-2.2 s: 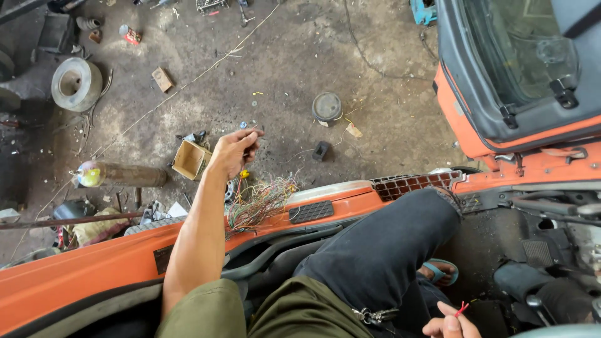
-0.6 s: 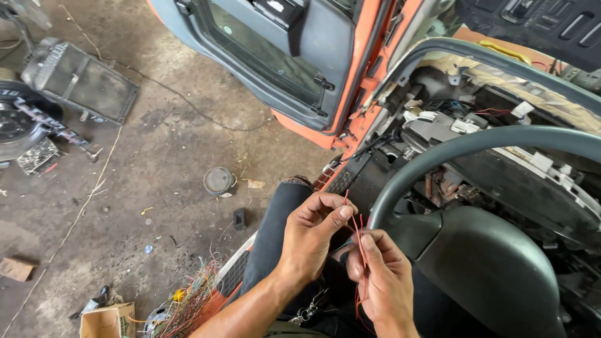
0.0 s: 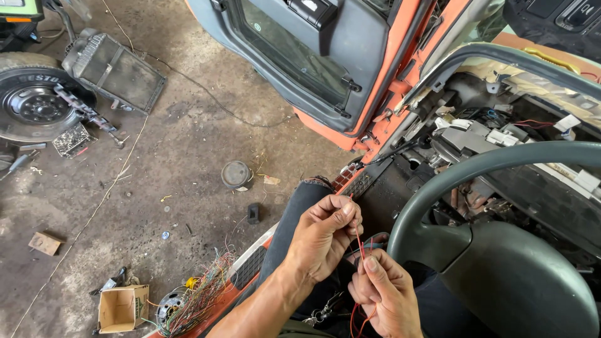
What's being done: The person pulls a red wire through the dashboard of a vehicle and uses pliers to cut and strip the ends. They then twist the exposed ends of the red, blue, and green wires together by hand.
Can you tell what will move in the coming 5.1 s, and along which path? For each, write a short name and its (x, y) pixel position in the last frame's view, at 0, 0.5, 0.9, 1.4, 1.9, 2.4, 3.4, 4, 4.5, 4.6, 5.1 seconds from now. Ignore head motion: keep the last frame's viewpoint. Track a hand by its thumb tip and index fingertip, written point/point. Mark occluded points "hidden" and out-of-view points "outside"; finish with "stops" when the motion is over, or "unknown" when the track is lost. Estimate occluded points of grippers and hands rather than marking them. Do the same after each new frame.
bunch of red wires: (361, 248) (382, 257) (371, 259) (393, 243) (381, 272) (374, 282) (384, 290) (382, 295) (359, 212) (346, 203) (328, 232)
left hand: (351, 207)/(350, 211) (334, 207)/(349, 199) (363, 216)/(373, 213) (379, 241)/(383, 237) (385, 248)/(390, 243) (385, 269)/(391, 265) (390, 277)/(396, 266) (399, 255)/(402, 255) (291, 105)/(298, 107) (263, 89)/(270, 91) (229, 158)/(232, 161)
right hand: (373, 260)/(367, 272) (400, 277)/(390, 293) (381, 272)/(369, 281) (400, 259)/(396, 241) (393, 268)/(397, 252) (393, 278)/(390, 264) (400, 274)/(407, 270) (397, 265)/(385, 253) (407, 288)/(393, 292) (415, 294)/(402, 301) (436, 306)/(428, 314)

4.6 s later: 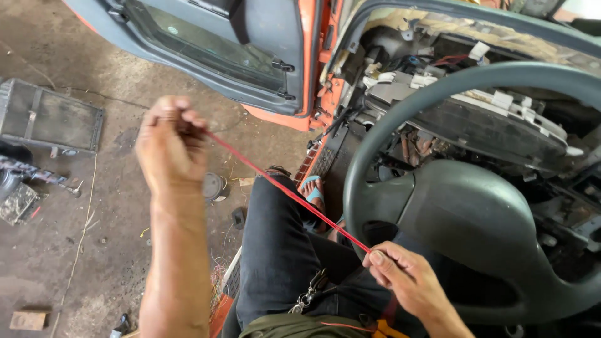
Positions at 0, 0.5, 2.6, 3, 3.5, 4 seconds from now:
bunch of red wires: (286, 192) (290, 221) (357, 221) (386, 253) (388, 250) (375, 247)
orange-handled cutting pliers: (385, 330) (385, 330) (383, 334) (398, 321) (399, 296) (394, 290)
left hand: (164, 101)/(171, 102) (173, 178)/(177, 180) (340, 234)/(341, 242) (368, 261)/(365, 271) (372, 255)/(369, 264) (365, 253)/(357, 260)
right hand: (378, 254)/(369, 265) (400, 259)/(396, 269) outside outside/(389, 312) (404, 306)/(396, 286) (394, 296)/(386, 292)

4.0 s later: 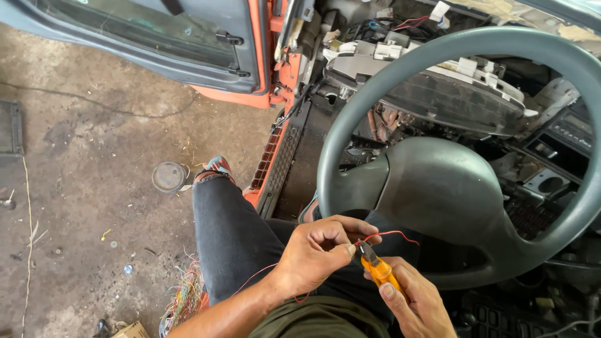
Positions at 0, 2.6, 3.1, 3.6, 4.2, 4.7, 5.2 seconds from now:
bunch of red wires: (362, 241) hidden hidden (367, 246) (356, 252) (352, 256) (300, 261)
thin brown wire: hidden hidden hidden hidden hidden outside (209, 312)
left hand: (352, 249)/(345, 259) outside outside outside/(122, 331) outside outside (279, 229)/(282, 224)

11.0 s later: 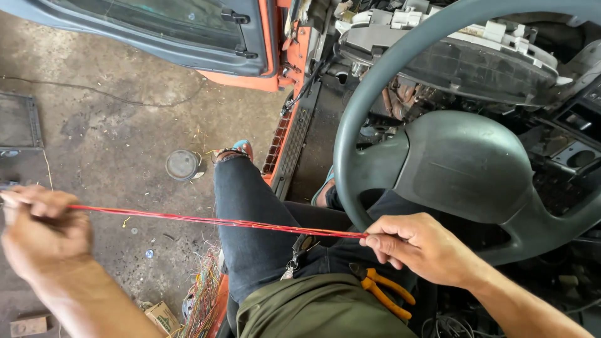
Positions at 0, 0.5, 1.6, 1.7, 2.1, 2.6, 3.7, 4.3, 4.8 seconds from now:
bunch of red wires: (221, 222) (265, 244) (336, 239) (331, 237) (329, 208) (341, 202) (357, 223) (361, 226) (356, 233)
orange-handled cutting pliers: (380, 286) (380, 286) (380, 286) (380, 286) (380, 286) (377, 285) (391, 250) (391, 256) (385, 265)
thin brown wire: hidden (265, 239) (357, 232) (375, 221) (421, 161) (365, 177) (414, 203) (413, 209) (397, 215)
left hand: (9, 191)/(18, 201) (167, 246)/(171, 244) (332, 245)/(329, 240) (324, 243)/(324, 240) (326, 208)/(331, 215) (338, 207)/(342, 212) (353, 231)/(352, 234) (356, 234)/(355, 240) (351, 241)/(348, 245)
right hand: (370, 240)/(366, 248) (342, 254)/(348, 254) (383, 237)/(380, 229) (434, 220)/(425, 207) (411, 292)/(416, 276) (379, 305)/(388, 294) (398, 263)/(397, 261) (387, 268)/(387, 246) (369, 272)/(370, 271)

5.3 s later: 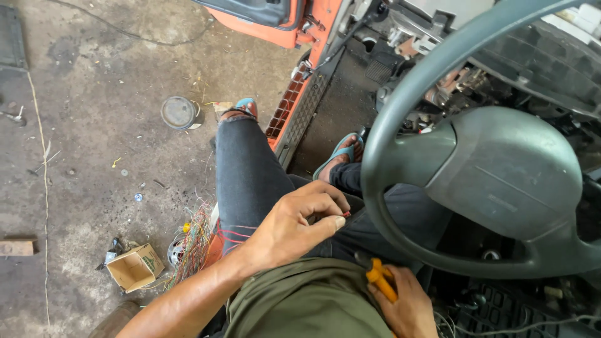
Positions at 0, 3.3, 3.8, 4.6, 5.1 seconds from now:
bunch of red wires: (346, 215) hidden hidden (359, 211) (352, 211)
orange-handled cutting pliers: (379, 277) (346, 279) (346, 279) hidden hidden
thin green wire: hidden hidden outside (314, 274) (202, 192)
left hand: (340, 225)/(340, 225) (114, 265)/(118, 267) outside (334, 208)/(348, 196) (345, 224)/(354, 201)

